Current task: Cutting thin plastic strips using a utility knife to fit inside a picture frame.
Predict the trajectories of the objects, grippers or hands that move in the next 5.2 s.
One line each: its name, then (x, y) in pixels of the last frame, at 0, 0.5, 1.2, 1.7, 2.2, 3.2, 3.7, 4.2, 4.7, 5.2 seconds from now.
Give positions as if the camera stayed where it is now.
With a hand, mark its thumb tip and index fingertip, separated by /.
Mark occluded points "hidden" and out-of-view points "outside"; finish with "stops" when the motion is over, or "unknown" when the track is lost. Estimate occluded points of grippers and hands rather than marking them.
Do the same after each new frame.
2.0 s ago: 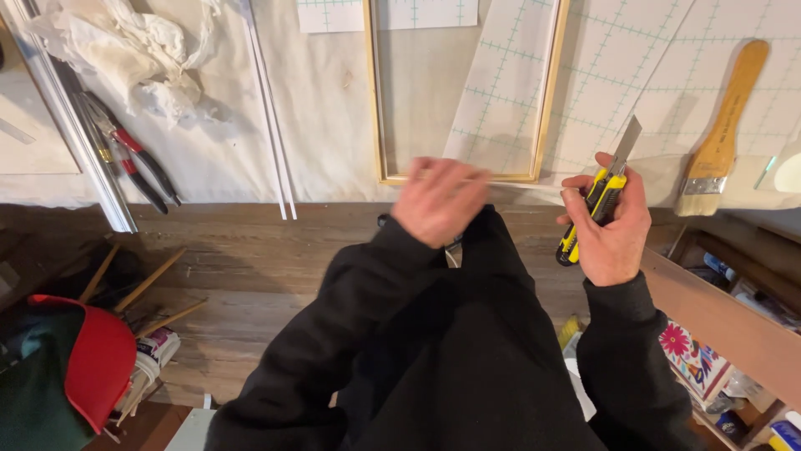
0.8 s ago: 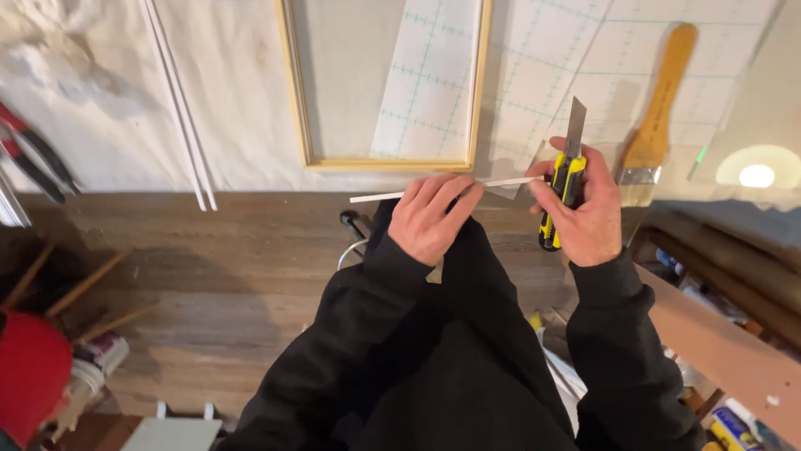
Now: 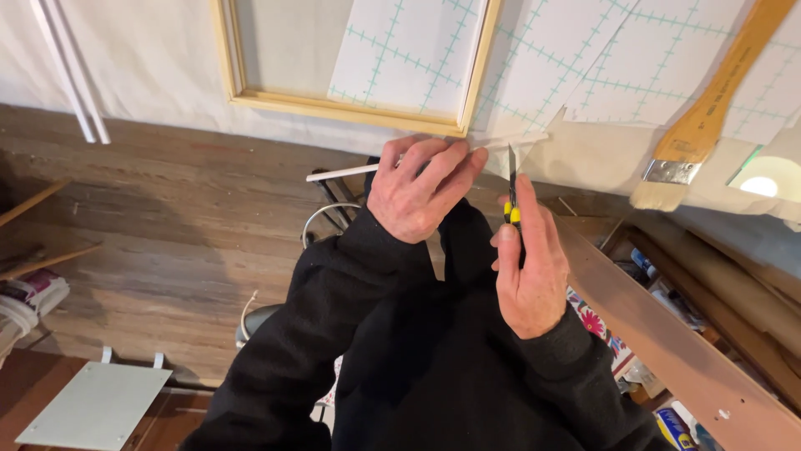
yellow and black utility knife: (512, 209) (508, 199) (501, 198) (505, 200) (512, 195) (508, 174) stops
thin white plastic strip: (428, 157) (428, 154) (425, 153) (426, 155) (435, 154) (434, 140) stops
left hand: (462, 180)/(479, 148) (466, 178)/(494, 145) (463, 178)/(490, 141) (462, 179)/(484, 145) (466, 178)/(491, 146) (464, 165)/(508, 135) (469, 171)/(507, 134) (469, 171)/(507, 138) (466, 169)/(506, 135) (469, 167)/(504, 132)
right hand: (509, 229)/(525, 176) (505, 220)/(514, 171) (503, 219)/(508, 168) (493, 210)/(516, 177) (497, 204)/(518, 177) (494, 183)/(518, 170) stops

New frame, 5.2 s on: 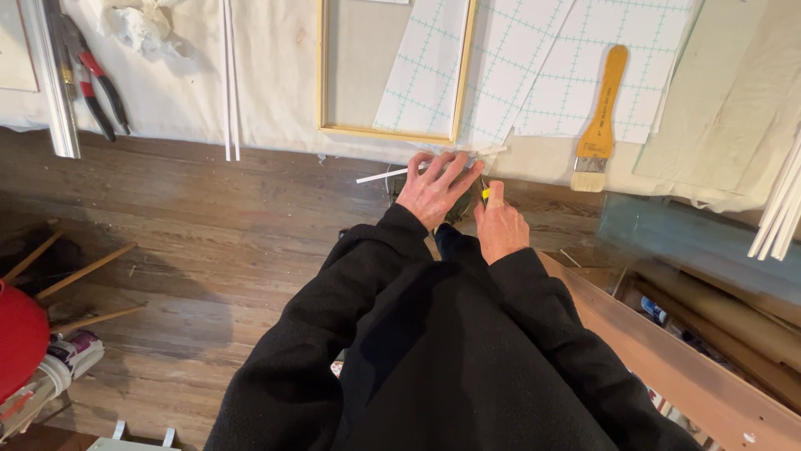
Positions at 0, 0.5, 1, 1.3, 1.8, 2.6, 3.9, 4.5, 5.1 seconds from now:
left hand: (458, 187)/(478, 160) (454, 188)/(477, 162) (463, 171)/(475, 150) (463, 169)/(472, 152) (463, 170)/(473, 152) (463, 179)/(477, 152) (467, 160)/(473, 149) stops

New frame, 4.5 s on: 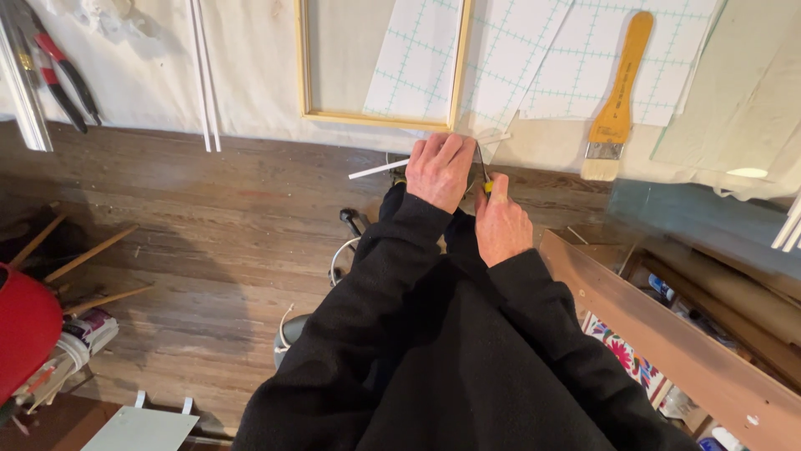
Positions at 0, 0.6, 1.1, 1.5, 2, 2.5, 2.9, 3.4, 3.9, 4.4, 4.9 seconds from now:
yellow and black utility knife: (487, 185) (486, 187) (486, 188) (490, 197) (483, 154) (482, 153) (482, 151) (494, 183) (492, 186) (493, 189) (507, 143)
right hand: (478, 191)/(493, 180) (477, 191)/(491, 182) (477, 189)/(491, 181) (480, 196)/(493, 180) (482, 196)/(488, 157) (480, 193)/(486, 154) (479, 192)/(485, 154) (481, 194)/(483, 156) (481, 196)/(480, 154) (479, 198)/(483, 160) (493, 144)/(504, 126)

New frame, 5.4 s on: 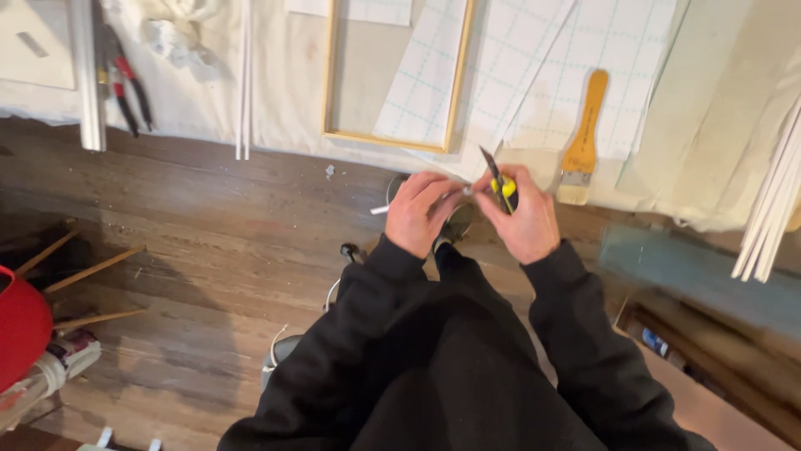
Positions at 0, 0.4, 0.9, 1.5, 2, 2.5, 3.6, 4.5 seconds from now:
yellow and black utility knife: (502, 185) (424, 233) (359, 273) (210, 261) (232, 303) (365, 267) (439, 197) (456, 182)
thin white plastic strip: (428, 199) (316, 255) outside outside (155, 371) (293, 278) (360, 179) (365, 168)
small white strip offcut with backing film: hidden (381, 252) (354, 292) (195, 270) hidden hidden hidden hidden
left hand: (457, 198)/(456, 187) (267, 244)/(267, 236) outside outside (176, 345)/(173, 338) (344, 269)/(343, 263) (371, 219)/(374, 192) (393, 191)/(397, 186)
right hand: (480, 194)/(494, 174) (399, 249)/(409, 235) (355, 289)/(356, 278) (213, 270)/(207, 259) (223, 324)/(217, 303) (348, 265)/(347, 254) (422, 194)/(427, 185) (434, 187)/(444, 182)

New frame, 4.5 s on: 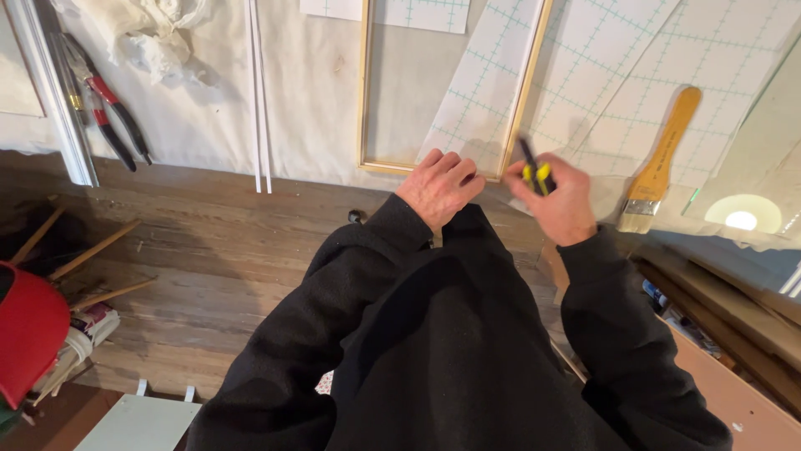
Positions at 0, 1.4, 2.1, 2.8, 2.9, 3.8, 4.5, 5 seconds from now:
yellow and black utility knife: (536, 173) (527, 139) (527, 138) (537, 152) (536, 155) (523, 148) outside outside
light wooden picture frame: (451, 65) (451, 65) (451, 65) (451, 65) (451, 65) (449, 59) (417, 87) (420, 64)
left hand: (466, 189)/(471, 185) (468, 192)/(473, 180) (478, 196)/(484, 179) (385, 180)/(385, 169) (377, 178)/(376, 170) (384, 199)/(383, 183) (456, 207)/(425, 188) (373, 159)/(320, 148)
right hand: (510, 181)/(521, 174) (498, 159)/(523, 157) (499, 159)/(526, 155) (503, 168)/(526, 169) (505, 172)/(526, 172) (505, 168)/(522, 158) outside outside

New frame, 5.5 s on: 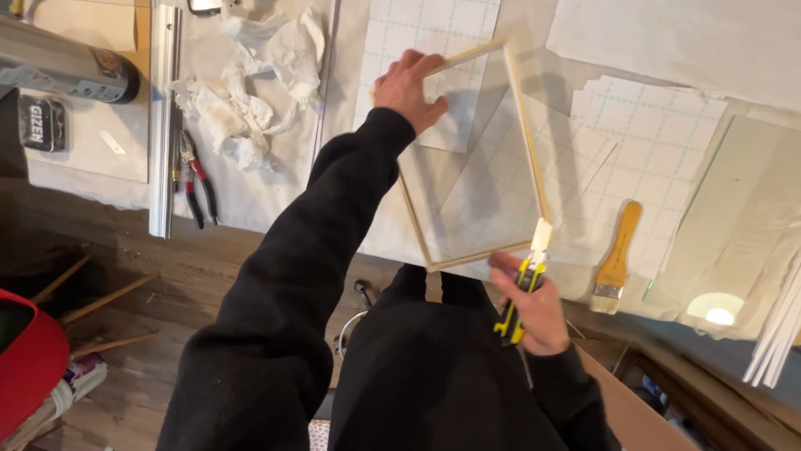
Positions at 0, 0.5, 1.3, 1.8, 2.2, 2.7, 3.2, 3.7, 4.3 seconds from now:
yellow and black utility knife: (526, 282) (480, 278) (477, 279) (451, 283) (384, 246) (345, 309) (299, 382) (288, 403) (283, 393)
light wooden picture frame: (469, 157) (460, 160) (409, 174) stops
thin white plastic strip: (327, 81) (327, 81) (306, 123) (306, 131) (344, 162) (284, 231) (231, 331) (220, 356) (213, 352)
left hand: (439, 102)/(440, 62) (459, 94)/(471, 62) (302, 228)/(297, 228) (303, 244)/(300, 240) (313, 312)/(306, 305) (299, 379)/(271, 357) (284, 433)/(284, 413) (279, 450)/(282, 433) (269, 450)/(266, 437)
right hand: (496, 276)/(497, 257) (448, 266)/(449, 256) (450, 278)/(447, 264) (422, 285)/(423, 273) (345, 255)/(355, 227) (300, 320)/(309, 307) (267, 396)/(264, 387) (255, 421)/(253, 417) (253, 411)/(260, 403)

